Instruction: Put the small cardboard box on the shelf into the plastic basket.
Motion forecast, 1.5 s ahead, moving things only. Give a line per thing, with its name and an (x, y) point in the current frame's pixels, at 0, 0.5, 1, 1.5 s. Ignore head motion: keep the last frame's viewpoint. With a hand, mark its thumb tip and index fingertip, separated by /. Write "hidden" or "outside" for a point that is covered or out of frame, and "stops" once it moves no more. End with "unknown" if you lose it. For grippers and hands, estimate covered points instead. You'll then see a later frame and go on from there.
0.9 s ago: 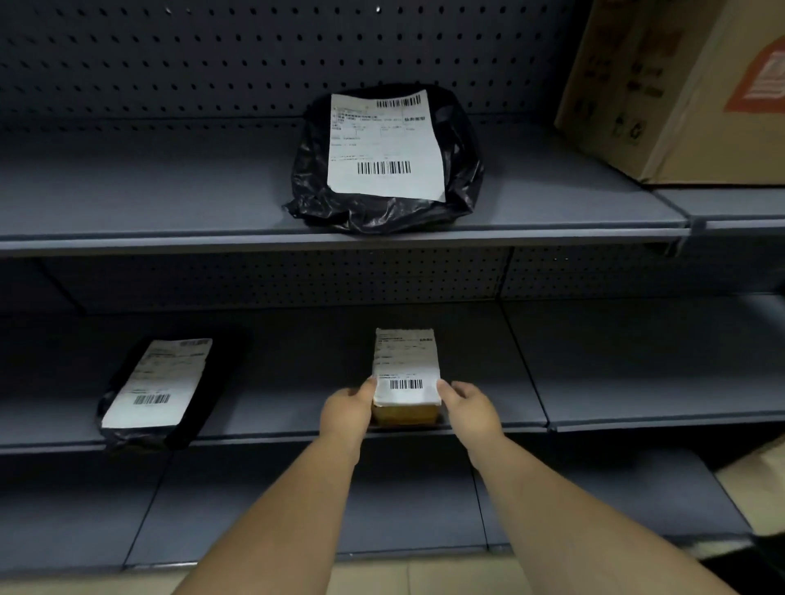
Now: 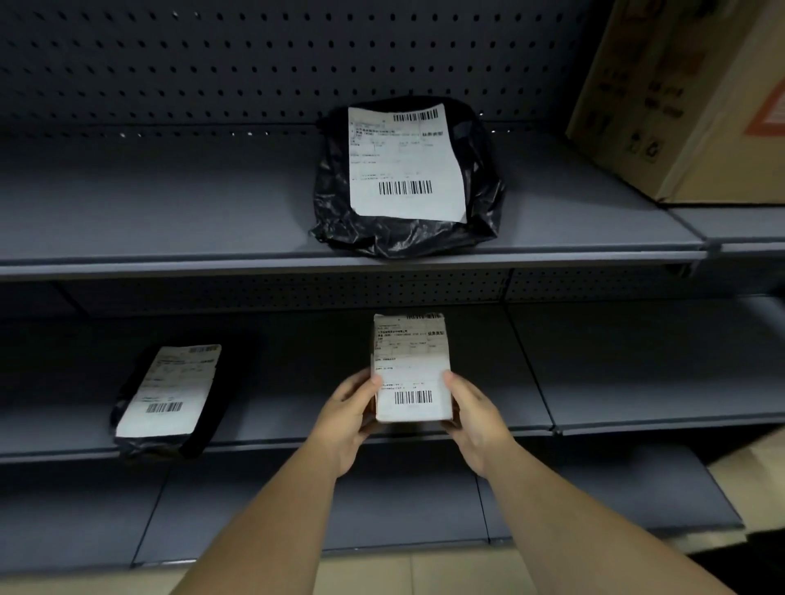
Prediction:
small cardboard box with white label: (411, 368) (410, 386) (410, 380) (407, 378)
left hand: (382, 377)/(378, 368) (377, 397)/(375, 382) (376, 386)/(376, 380) (378, 378)/(377, 379)
right hand: (439, 375)/(434, 372) (440, 396)/(437, 382) (439, 389)/(435, 386) (430, 378)/(430, 385)

